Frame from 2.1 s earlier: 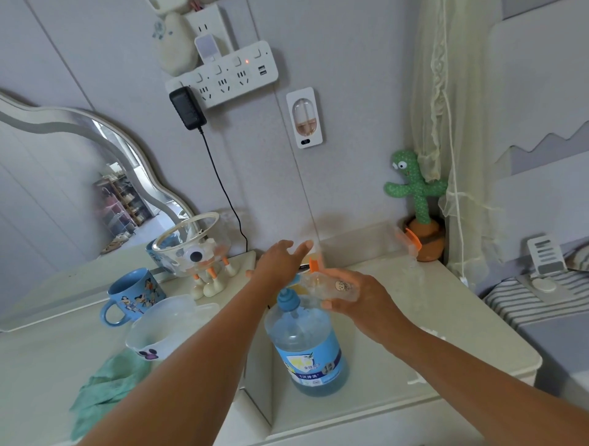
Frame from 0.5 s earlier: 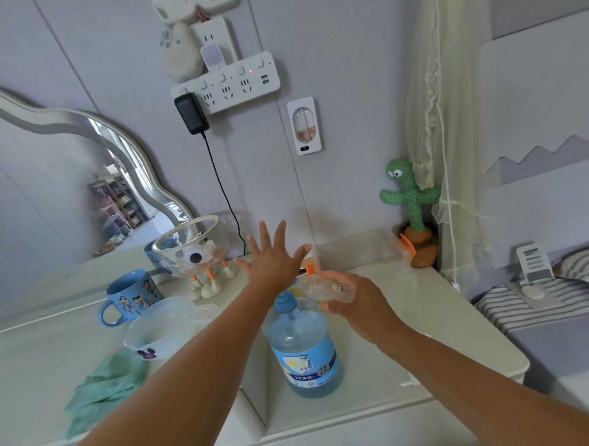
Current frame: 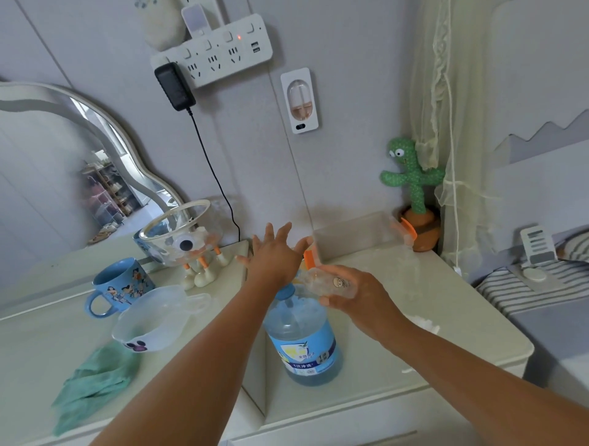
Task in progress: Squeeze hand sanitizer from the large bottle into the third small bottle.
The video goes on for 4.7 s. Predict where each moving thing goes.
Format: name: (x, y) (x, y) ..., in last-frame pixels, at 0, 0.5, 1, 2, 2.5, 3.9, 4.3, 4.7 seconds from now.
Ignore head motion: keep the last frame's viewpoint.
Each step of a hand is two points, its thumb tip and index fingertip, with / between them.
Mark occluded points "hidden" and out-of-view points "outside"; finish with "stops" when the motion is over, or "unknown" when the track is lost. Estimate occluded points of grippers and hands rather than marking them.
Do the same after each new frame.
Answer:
left hand: (308, 238)/(291, 222) (304, 229)/(274, 216) (306, 236)/(286, 226) (307, 231)/(284, 226) (303, 230)/(284, 225) (307, 229)/(281, 226) (307, 230)/(287, 226) (308, 234)/(290, 231)

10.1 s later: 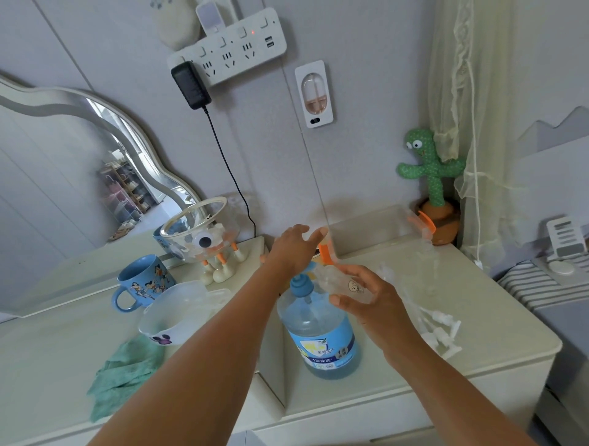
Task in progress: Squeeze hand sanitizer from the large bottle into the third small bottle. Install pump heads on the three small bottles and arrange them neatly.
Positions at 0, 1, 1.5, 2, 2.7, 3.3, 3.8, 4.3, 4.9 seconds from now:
small clear plastic bottle: (345, 284) (343, 285) (343, 285) (346, 282) (342, 280) (361, 271) (408, 267) (422, 277) (405, 283)
left hand: (325, 226)/(307, 225) (324, 226)/(310, 227) (317, 222)/(308, 226) (316, 214)/(302, 219) (310, 222)/(295, 225) (321, 230)/(313, 219) (357, 228)/(356, 219) (426, 267)/(419, 264) (413, 273)/(404, 273)
right hand: (330, 293)/(334, 264) (331, 294)/(334, 266) (330, 295)/(334, 269) (332, 292)/(336, 264) (330, 288)/(335, 261) (353, 281)/(359, 253) (402, 287)/(404, 251) (420, 300)/(420, 258) (438, 310)/(433, 275)

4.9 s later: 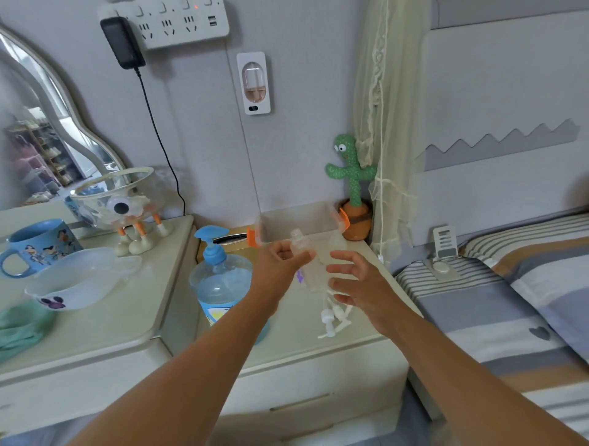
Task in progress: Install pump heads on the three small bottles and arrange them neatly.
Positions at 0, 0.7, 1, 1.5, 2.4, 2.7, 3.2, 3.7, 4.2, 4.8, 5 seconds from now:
small clear plastic bottle: (306, 257) (298, 280) stops
white pump head with tube: (339, 314) (339, 314) (339, 314) (339, 314) (339, 314) (339, 314) (339, 314) (337, 314) (340, 305) (325, 256) (322, 252)
left hand: (312, 250)/(306, 250) (305, 284)/(294, 275) (304, 284)/(293, 273) (304, 295)/(295, 283) stops
right hand: (328, 281)/(329, 253) (353, 299)/(343, 286) (353, 295)/(340, 285) (341, 295)/(343, 284) (361, 289)/(350, 281) (363, 293)/(346, 289) (356, 295)/(343, 296) (331, 305)/(339, 304) (333, 299)/(342, 296) (315, 259)/(315, 256) (312, 255)/(311, 254)

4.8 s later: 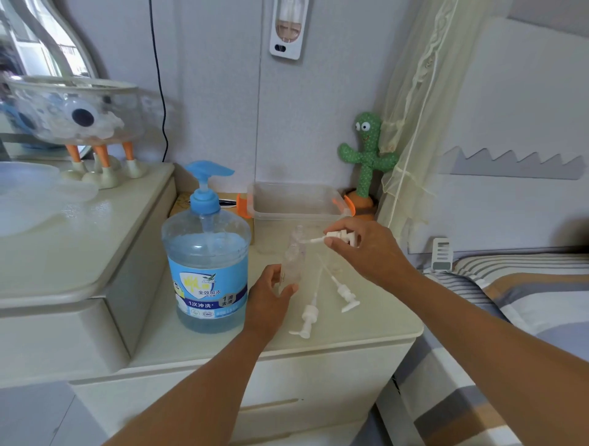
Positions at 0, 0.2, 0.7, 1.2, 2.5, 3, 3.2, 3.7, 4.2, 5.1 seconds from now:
white pump head with tube: (339, 236) (336, 231) (336, 224) (326, 208) (301, 219) stops
white pump head with tube: (345, 293) (345, 293) (345, 293) (345, 293) (345, 293) (343, 299) (340, 302) (340, 233) (327, 190) (298, 238)
right hand: (328, 237)/(327, 234) (325, 231)/(323, 231) (325, 227)/(323, 228) (315, 210)/(323, 208) (359, 282)/(332, 282) (341, 293)/(333, 297) (340, 296)/(328, 299) (336, 243)/(331, 231) (322, 194)/(322, 185) (295, 246)/(292, 237)

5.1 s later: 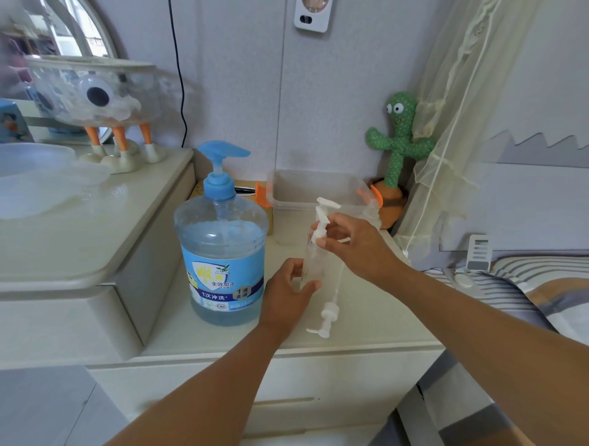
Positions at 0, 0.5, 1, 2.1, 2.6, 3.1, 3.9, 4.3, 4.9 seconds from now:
white pump head with tube: (320, 230) (323, 233) (325, 233) (325, 234) (327, 236) (324, 237) (322, 238) (317, 238) (305, 233)
left hand: (318, 276)/(309, 262) (321, 279)/(312, 266) (323, 280)/(314, 267) (323, 281)/(314, 267) (324, 281)/(314, 268) (323, 279)/(312, 267) (326, 278)/(318, 265) (321, 282)/(315, 274) (314, 273)/(304, 264)
right hand: (316, 238)/(313, 229) (314, 242)/(322, 238) (318, 244)/(317, 234) (319, 244)/(315, 229) (315, 248)/(321, 235) (311, 248)/(317, 236) (316, 247)/(310, 241) (312, 245)/(317, 244) (346, 262)/(344, 260)

